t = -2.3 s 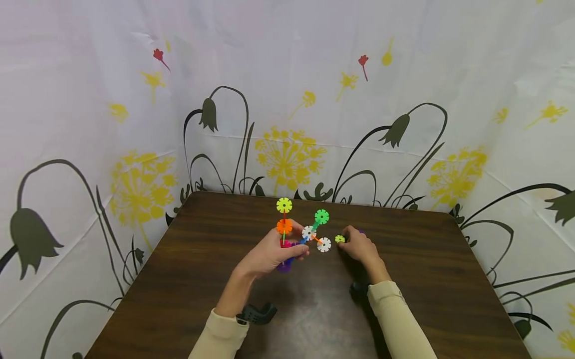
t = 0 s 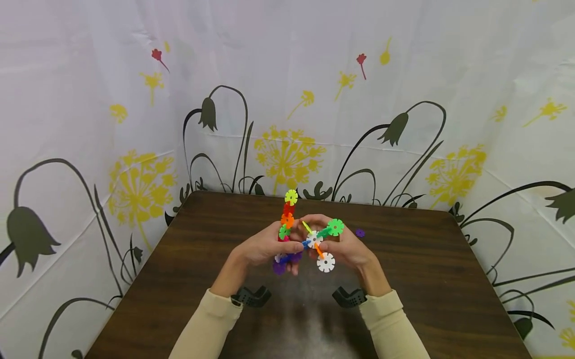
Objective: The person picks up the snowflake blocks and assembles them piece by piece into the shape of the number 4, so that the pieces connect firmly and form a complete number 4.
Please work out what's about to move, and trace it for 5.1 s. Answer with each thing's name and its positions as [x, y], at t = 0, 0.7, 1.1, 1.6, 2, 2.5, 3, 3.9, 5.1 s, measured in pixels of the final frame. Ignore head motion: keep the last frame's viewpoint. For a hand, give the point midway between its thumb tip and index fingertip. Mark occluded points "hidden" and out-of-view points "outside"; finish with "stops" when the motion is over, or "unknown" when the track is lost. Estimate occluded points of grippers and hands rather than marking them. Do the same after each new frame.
multicolored snowflake block assembly: [304, 243] [301, 241] [303, 240] [304, 238] [305, 237] [309, 241] [303, 230] [294, 235] [304, 235]
purple snowflake block: [360, 233] [360, 233] [360, 233] [360, 233] [360, 233] [360, 233] [359, 234] [358, 234] [312, 219]
left hand: [292, 248] [296, 242] [298, 240] [298, 238] [300, 238] [303, 242] [295, 236] [286, 236] [296, 235]
right hand: [299, 232] [297, 232] [300, 231] [304, 229] [304, 231] [307, 236] [324, 225] [349, 232] [304, 217]

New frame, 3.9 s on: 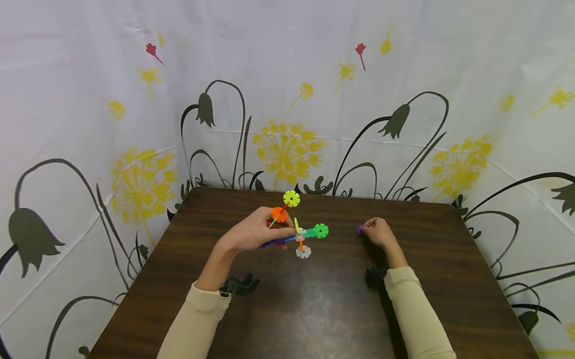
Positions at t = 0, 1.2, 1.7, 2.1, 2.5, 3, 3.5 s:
multicolored snowflake block assembly: [292, 232] [302, 232] [303, 232] [304, 231] [306, 236] [303, 236] [306, 241]
yellow snowflake block: [296, 224] [310, 227] [310, 225] [310, 227] [312, 232] stops
purple snowflake block: [358, 229] [309, 217] [310, 217] [311, 220] [312, 223] [310, 221] [309, 226]
left hand: [284, 233] [295, 233] [296, 231] [295, 233] [298, 236] [295, 224] [289, 225]
right hand: [350, 227] [302, 214] [300, 215] [299, 219] [300, 221] [316, 238] [317, 237]

